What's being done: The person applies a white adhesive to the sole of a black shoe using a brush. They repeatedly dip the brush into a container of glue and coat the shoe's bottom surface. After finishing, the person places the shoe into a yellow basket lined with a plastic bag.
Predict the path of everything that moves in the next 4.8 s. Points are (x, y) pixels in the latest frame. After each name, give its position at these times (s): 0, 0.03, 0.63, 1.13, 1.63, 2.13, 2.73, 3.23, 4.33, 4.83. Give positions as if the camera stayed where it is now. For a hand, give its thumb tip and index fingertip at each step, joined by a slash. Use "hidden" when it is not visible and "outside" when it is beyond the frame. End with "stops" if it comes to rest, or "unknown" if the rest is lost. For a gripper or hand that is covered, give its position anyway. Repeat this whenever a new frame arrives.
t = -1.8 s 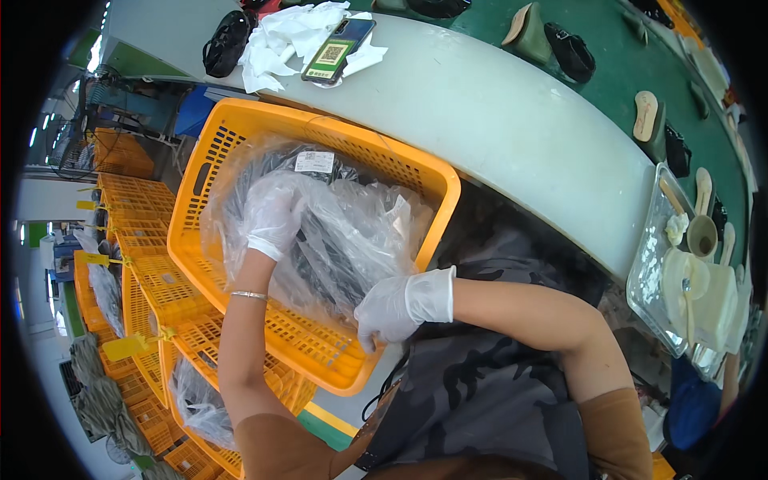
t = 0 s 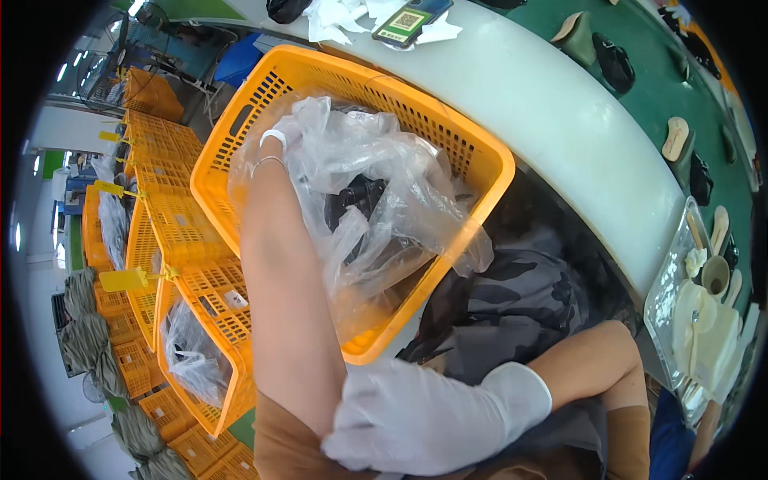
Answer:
clear plastic bag: (378, 210) (379, 211) (376, 212) (375, 208) (378, 213) (370, 218) (387, 195) (393, 196) (398, 185) (410, 135)
stack of glossy black shoe uppers: (355, 210) (355, 210) (355, 210) (355, 210) (355, 210) (355, 210) (367, 206) (382, 208) (285, 197) (312, 149)
left hand: (305, 120)/(302, 123) (305, 120)/(302, 123) (299, 123)/(296, 125) (306, 123)/(302, 126) (306, 123)/(302, 125) (335, 150)/(333, 145) (362, 256)/(342, 182) (365, 234)/(344, 193) (244, 237)/(204, 188) (184, 187)/(202, 146)
right hand: (355, 449)/(351, 435) (355, 445)/(347, 427) (327, 418)/(324, 400) (355, 448)/(342, 428) (387, 454)/(367, 438) (411, 299)/(409, 299) (471, 235)/(477, 173) (459, 237)/(467, 170) (464, 201)/(481, 142) (445, 196)/(432, 143)

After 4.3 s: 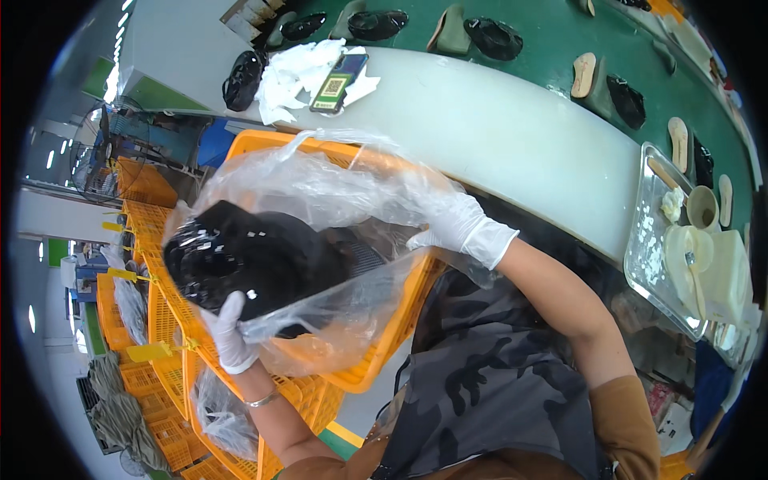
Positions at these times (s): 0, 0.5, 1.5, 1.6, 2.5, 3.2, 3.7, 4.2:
clear plastic bag: (336, 234) (336, 193) (625, 216) (625, 216) (625, 216) (359, 206) (341, 220) (326, 224)
stack of glossy black shoe uppers: (252, 260) (263, 223) (504, 116) (514, 105) (470, 124) (469, 103) stops
black shoe upper with mesh lining: (366, 252) hidden hidden hidden hidden (386, 258) (374, 263) (369, 243)
left hand: (237, 296)/(203, 264) (187, 265)/(194, 234) (482, 176)/(451, 148) (501, 176)/(467, 145) (494, 208)/(481, 148) (382, 276)/(356, 244) (343, 279)/(332, 253) (341, 269)/(341, 271)
right hand: (414, 230)/(410, 176) (397, 231)/(371, 190) (517, 114)/(529, 97) (532, 93)/(529, 85) (448, 78)/(454, 65) (486, 132)/(456, 97) (378, 222)/(367, 209) (391, 257)/(351, 216)

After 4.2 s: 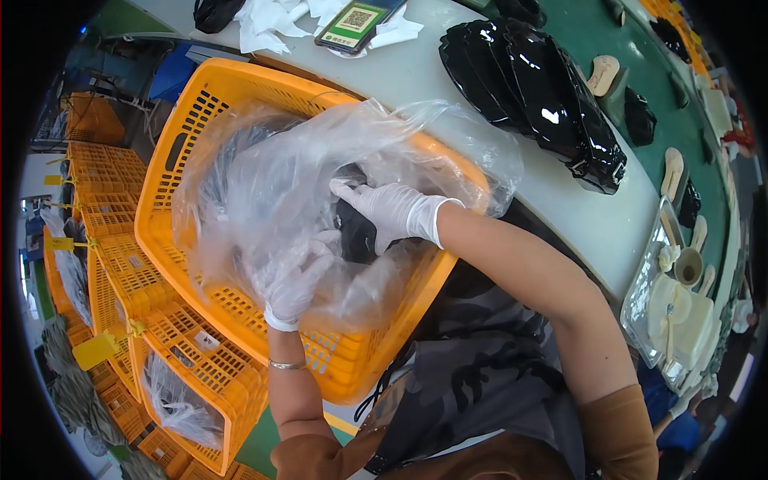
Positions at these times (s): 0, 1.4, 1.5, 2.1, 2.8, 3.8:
clear plastic bag: (330, 216) (415, 222) (429, 229) (342, 273) (353, 260) (492, 263)
black shoe upper with mesh lining: (356, 222) (643, 196) (641, 194) (638, 193) (636, 191) (647, 216)
left hand: (327, 259)/(326, 262) (347, 261)/(347, 241) (350, 246)/(348, 216) (356, 301)/(358, 287) (358, 293)/(356, 284) (598, 233)/(623, 222)
right hand: (384, 245)/(341, 187) (645, 223)/(660, 230) (646, 223)/(660, 230) (643, 231)/(661, 230) (641, 230)/(658, 231) (628, 262)/(652, 247)

